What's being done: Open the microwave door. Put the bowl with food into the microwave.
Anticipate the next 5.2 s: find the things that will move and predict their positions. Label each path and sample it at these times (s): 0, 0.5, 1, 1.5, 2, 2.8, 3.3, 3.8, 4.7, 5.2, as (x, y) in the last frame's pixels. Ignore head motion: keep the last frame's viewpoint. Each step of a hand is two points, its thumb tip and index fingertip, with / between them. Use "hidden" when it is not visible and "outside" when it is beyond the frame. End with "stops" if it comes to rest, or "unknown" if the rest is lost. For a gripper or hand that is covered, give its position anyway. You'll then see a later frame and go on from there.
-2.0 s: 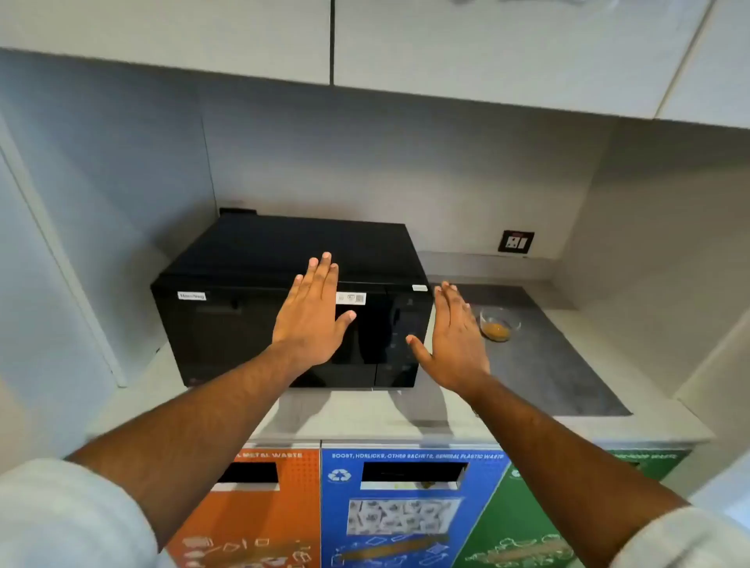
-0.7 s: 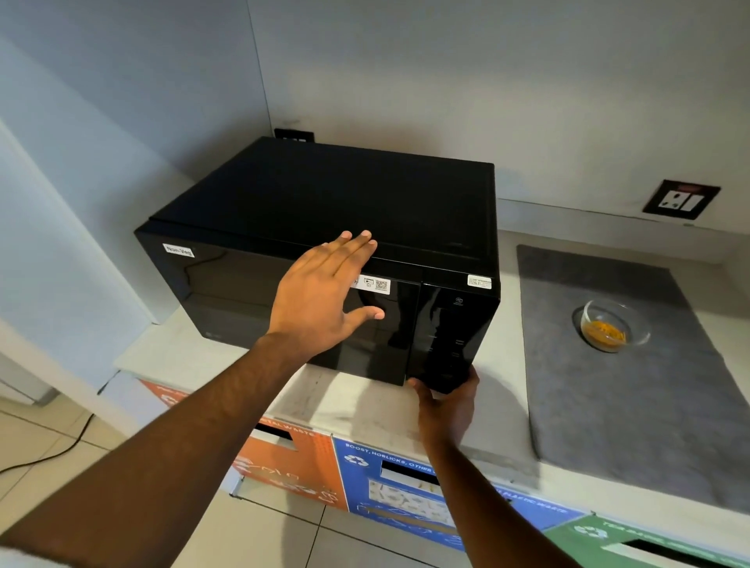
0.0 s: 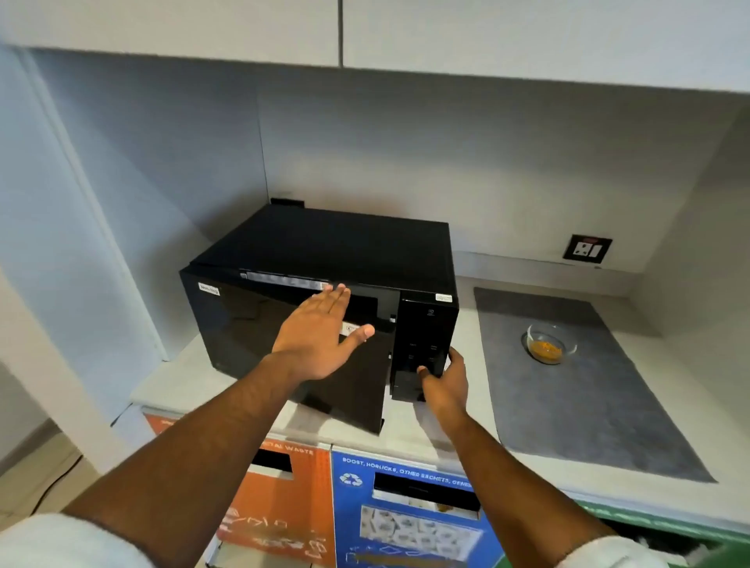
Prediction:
black microwave door: (287, 349) (252, 386) (158, 411) (131, 406) (124, 407) (140, 379) stops
glass bowl of orange food: (548, 344) (548, 344) (548, 344) (548, 344) (548, 344) (548, 344) (548, 344) (549, 344) (558, 354) (585, 378)
left hand: (368, 328)/(346, 287) (284, 365)/(256, 313) (180, 383)/(120, 332) (144, 395)/(92, 331) (180, 389)/(139, 335) (511, 403)/(471, 361) (546, 385)/(524, 366) (529, 338)/(525, 333) (540, 334)/(551, 332) (557, 355)/(577, 352)
right hand: (419, 369)/(444, 348) (410, 326)/(446, 286) (405, 351)/(422, 295) (399, 351)/(421, 295) (402, 371)/(435, 315) (573, 410)/(596, 369) (605, 368)/(613, 360) (575, 337)/(574, 333) (571, 340)/(564, 335) (602, 358)/(591, 350)

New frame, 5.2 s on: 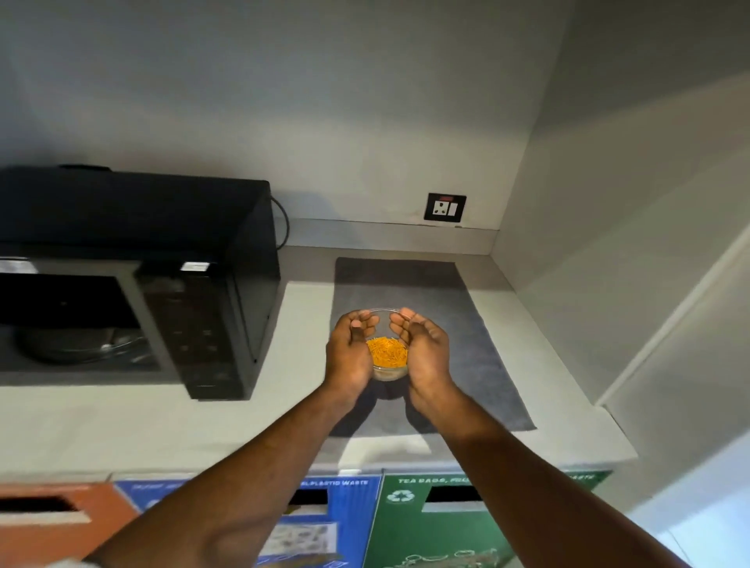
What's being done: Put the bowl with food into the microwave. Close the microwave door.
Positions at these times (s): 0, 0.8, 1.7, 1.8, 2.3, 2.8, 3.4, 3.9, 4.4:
glass bowl of orange food: (388, 345) (147, 408) outside (4, 338) (77, 306) (91, 299) stops
left hand: (358, 324)/(376, 317) (86, 377)/(120, 365) outside outside (54, 315)/(57, 303) (73, 317)/(83, 292) (31, 353)/(41, 317) outside outside
right hand: (408, 321)/(397, 313) (187, 367)/(172, 355) (46, 329)/(49, 315) (60, 323)/(62, 314) (107, 302)/(91, 286) (113, 290)/(101, 283) (94, 305)/(92, 309) outside/(25, 306) (8, 312)/(74, 268)

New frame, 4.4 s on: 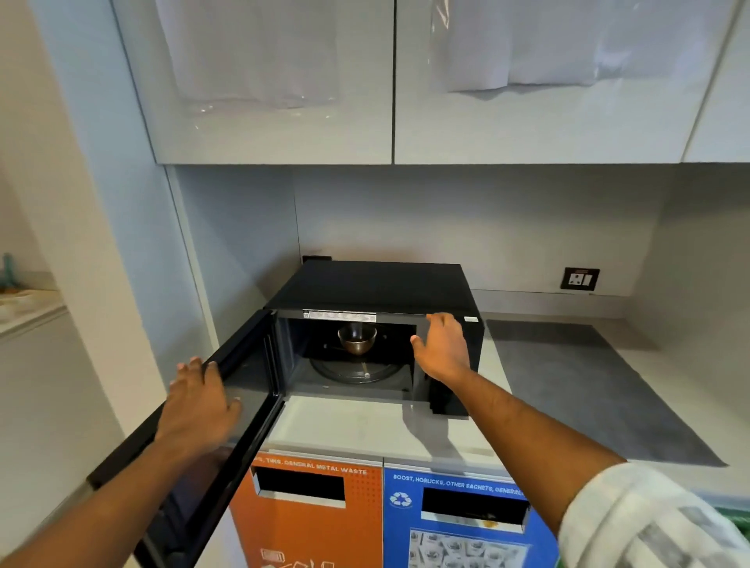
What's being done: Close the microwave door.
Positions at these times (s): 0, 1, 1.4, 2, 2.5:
black microwave door: (211, 433) (265, 432) (316, 403) (336, 373) (340, 373)
left hand: (236, 400)/(208, 366) (342, 400)/(303, 384) (411, 361)/(371, 343) (405, 344)/(397, 314) (401, 337)/(400, 306)
right hand: (412, 338)/(429, 317) (440, 359)/(452, 321) (442, 347)/(451, 320) (439, 334)/(449, 317) (439, 325)/(451, 314)

